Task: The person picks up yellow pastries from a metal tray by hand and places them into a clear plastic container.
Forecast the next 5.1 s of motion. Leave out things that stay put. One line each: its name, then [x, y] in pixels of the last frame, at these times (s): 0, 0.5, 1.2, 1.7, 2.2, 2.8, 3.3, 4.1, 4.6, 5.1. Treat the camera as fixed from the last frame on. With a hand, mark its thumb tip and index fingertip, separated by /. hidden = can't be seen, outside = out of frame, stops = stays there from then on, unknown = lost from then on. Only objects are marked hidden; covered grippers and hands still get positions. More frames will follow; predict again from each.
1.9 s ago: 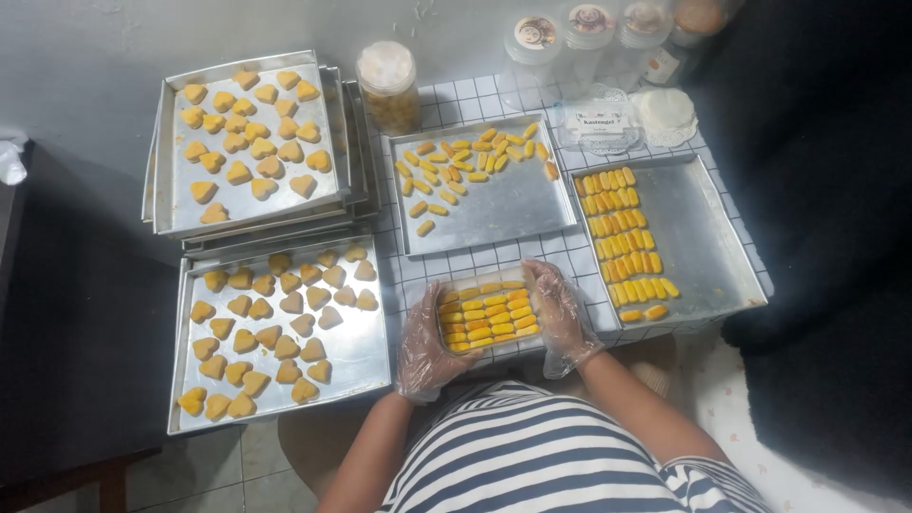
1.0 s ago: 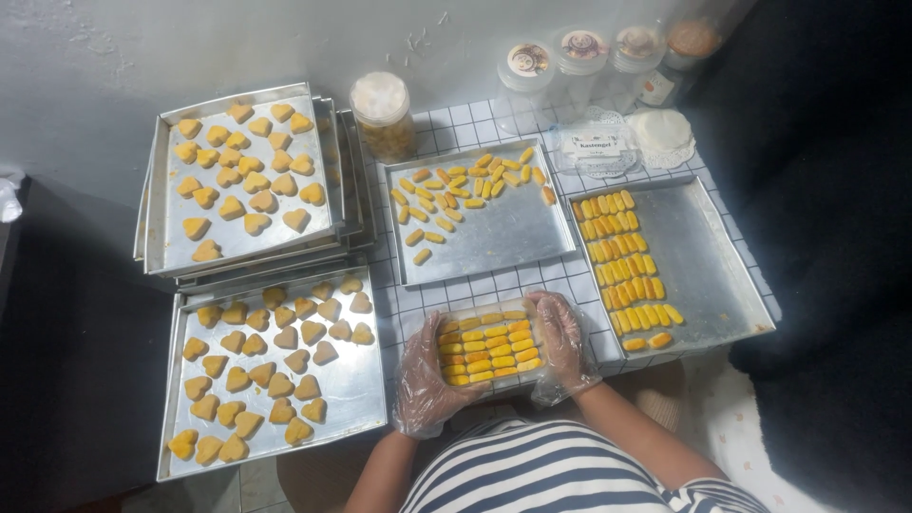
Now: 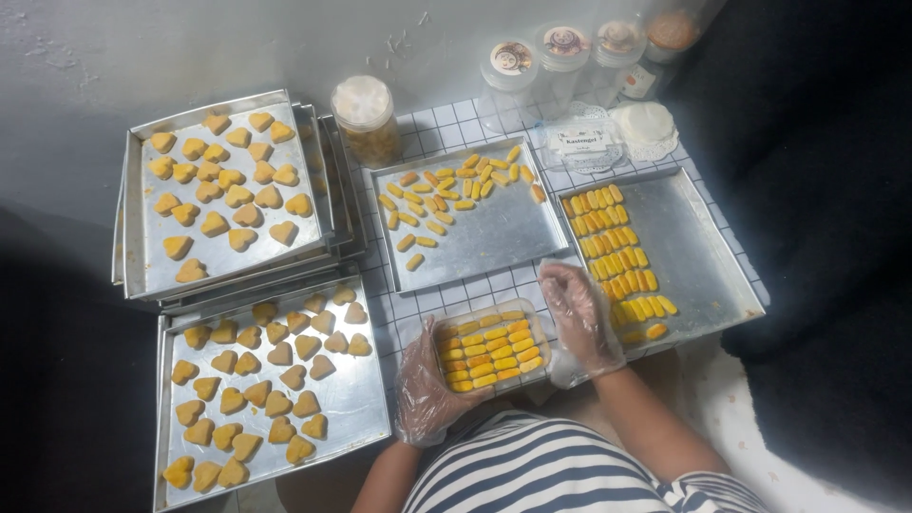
yellow oblong pastry: [415, 262] [415, 262] [438, 310] [457, 382] hidden hidden hidden hidden hidden hidden
yellow oblong pastry: [426, 242] [426, 242] [426, 242] [426, 242] [426, 242] [422, 242] [428, 255] [452, 371] [451, 376] [452, 380]
right hand: [545, 285]/[540, 274] [422, 252]/[411, 248] [435, 321]/[426, 309] [455, 393]/[451, 379] [455, 394]/[456, 385] [425, 249]/[427, 233] [432, 260]/[431, 250] [454, 373]/[455, 362] [457, 375]/[454, 369] [457, 379]/[454, 373]

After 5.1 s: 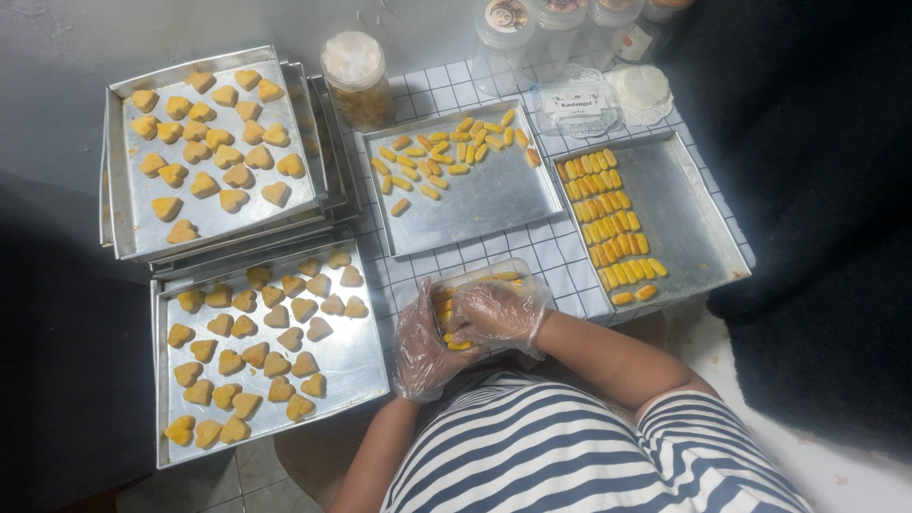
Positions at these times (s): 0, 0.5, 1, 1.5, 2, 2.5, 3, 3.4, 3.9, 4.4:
yellow oblong pastry: [400, 207] [400, 207] [400, 207] [406, 207] [443, 298] [451, 326] stops
right hand: [456, 336]/[453, 331] [448, 321]/[449, 319] [409, 209]/[398, 195] [406, 211]/[405, 202] [447, 297]/[445, 297] [458, 329]/[455, 315] [450, 327]/[448, 322] [437, 256]/[437, 248] [432, 198]/[437, 189] [433, 217]/[435, 212]

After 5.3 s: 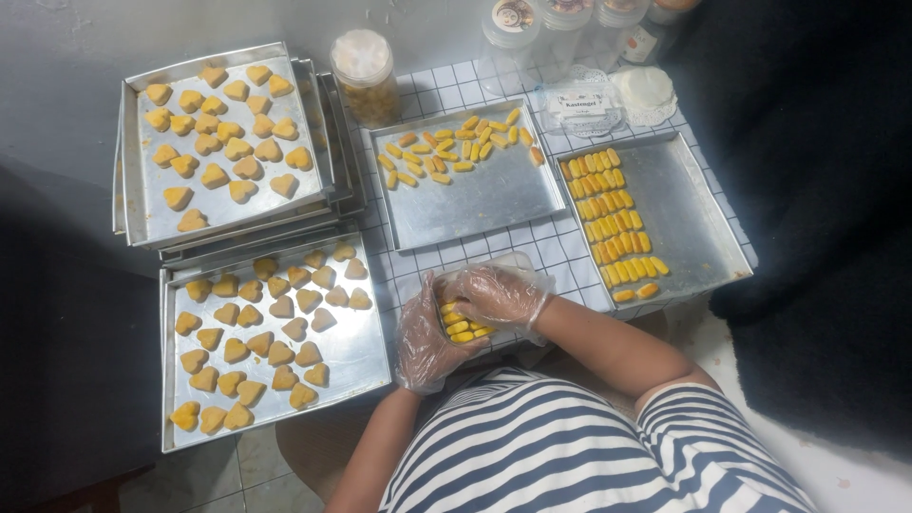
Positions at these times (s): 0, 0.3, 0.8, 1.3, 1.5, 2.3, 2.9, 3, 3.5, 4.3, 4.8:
yellow oblong pastry: [442, 178] [442, 178] [442, 178] [442, 178] [437, 181] [457, 294] [452, 299] stops
yellow oblong pastry: [463, 167] [463, 167] [463, 167] [463, 167] [463, 167] [463, 167] [463, 167] [463, 167] [463, 167] [459, 168] [449, 202]
right hand: [455, 306]/[451, 299] [457, 302]/[453, 301] [443, 248]/[441, 246] [442, 183]/[443, 172] [438, 183]/[442, 179] [466, 286]/[468, 299] [457, 300]/[455, 296] [456, 293]/[454, 296] [452, 296]/[454, 299] [459, 175]/[462, 162] [448, 209]/[446, 201]

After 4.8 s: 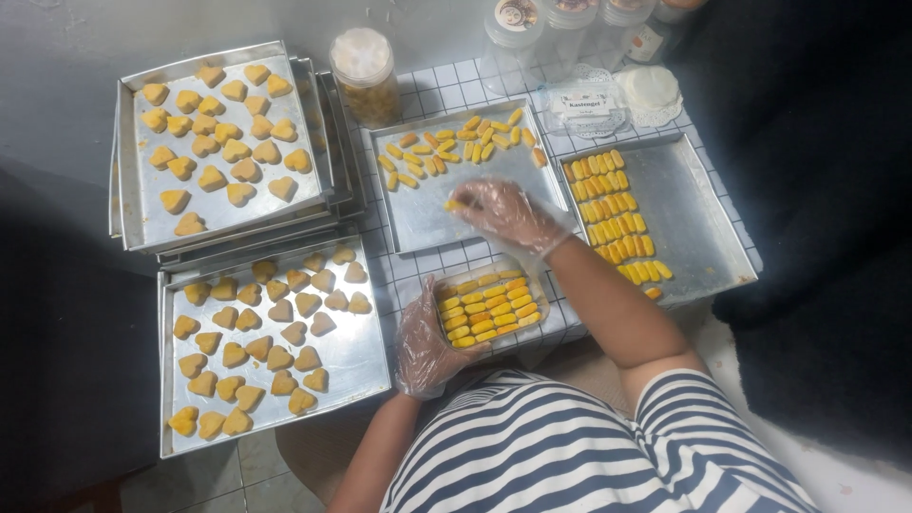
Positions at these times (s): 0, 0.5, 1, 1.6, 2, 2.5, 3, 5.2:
yellow oblong pastry: [453, 205] [459, 287] [459, 290] hidden hidden hidden hidden hidden
orange-topped oblong pastry: [539, 157] [539, 157] [539, 157] [539, 157] [539, 157] [537, 156] [515, 186] hidden
right hand: [451, 212]/[450, 203] [471, 308]/[469, 294] [477, 319]/[475, 297] [460, 295]/[459, 280] [470, 257]/[466, 252] [521, 160]/[522, 158] [498, 199]/[493, 185] [528, 173]/[510, 158]

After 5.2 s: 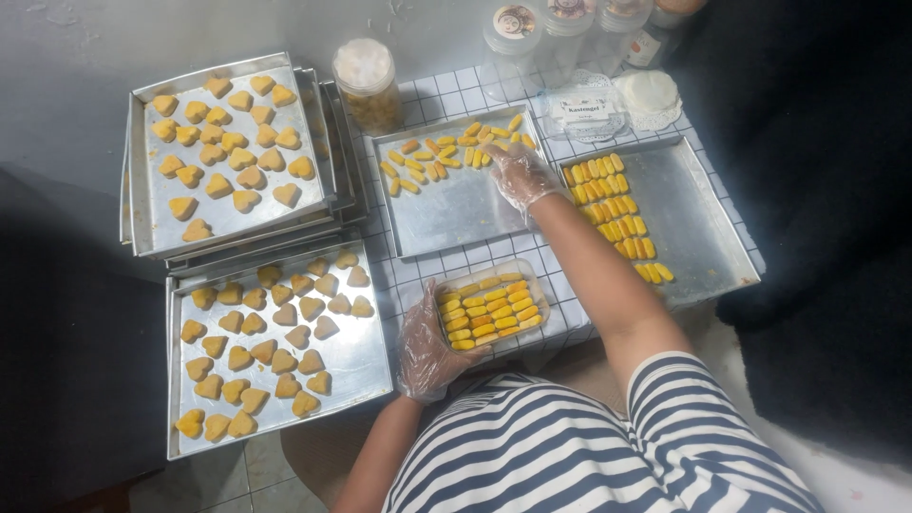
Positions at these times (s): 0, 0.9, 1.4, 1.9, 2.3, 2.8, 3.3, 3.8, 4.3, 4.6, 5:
yellow oblong pastry: [489, 155] [482, 274] [481, 329] [478, 332] [477, 333] [479, 331] [482, 329] [482, 329] [482, 329] hidden hidden
yellow oblong pastry: [477, 158] [477, 158] [477, 158] [477, 158] [477, 158] [477, 158] [477, 158] [478, 162] [489, 187] [475, 296] [477, 318]
right hand: [527, 178]/[510, 163] [472, 273]/[476, 272] [485, 335]/[483, 323] [484, 338]/[483, 325] [483, 339]/[481, 325] [490, 337]/[480, 322] [478, 192]/[474, 171] [470, 174]/[471, 154] [487, 189]/[484, 181] [475, 294]/[469, 288] [483, 320]/[476, 312]

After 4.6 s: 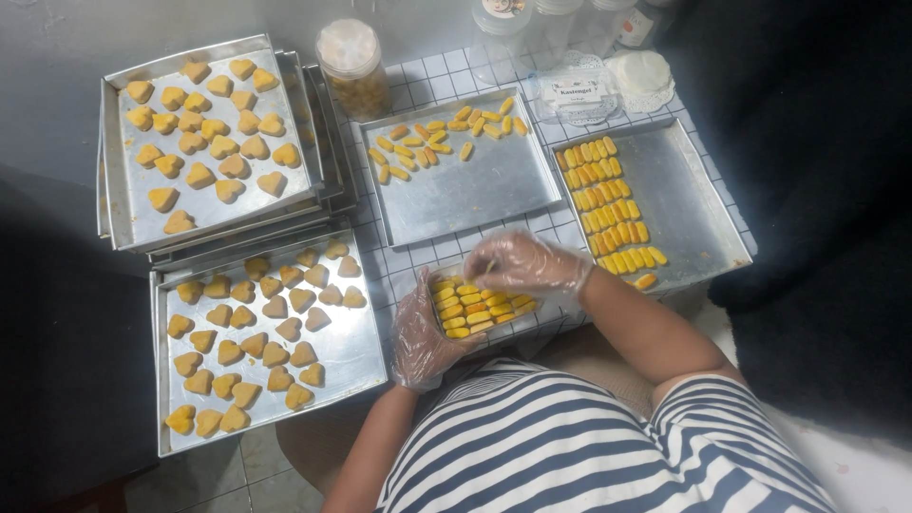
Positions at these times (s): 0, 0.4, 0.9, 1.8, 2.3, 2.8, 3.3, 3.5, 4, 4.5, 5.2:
yellow oblong pastry: [472, 282] [474, 305] [472, 308] hidden hidden hidden hidden hidden hidden hidden hidden
yellow oblong pastry: [466, 151] [466, 151] [466, 151] [466, 151] [473, 181] [481, 179] [476, 268] [476, 290] [476, 294] hidden hidden
right hand: [472, 281]/[465, 275] [479, 307]/[472, 299] [474, 308]/[465, 305] [456, 146]/[462, 148] [475, 184]/[478, 181] [477, 183]/[479, 180] [475, 276]/[475, 272] [476, 300]/[474, 290] [478, 296]/[477, 291] [459, 175]/[455, 155] [463, 173]/[459, 164]

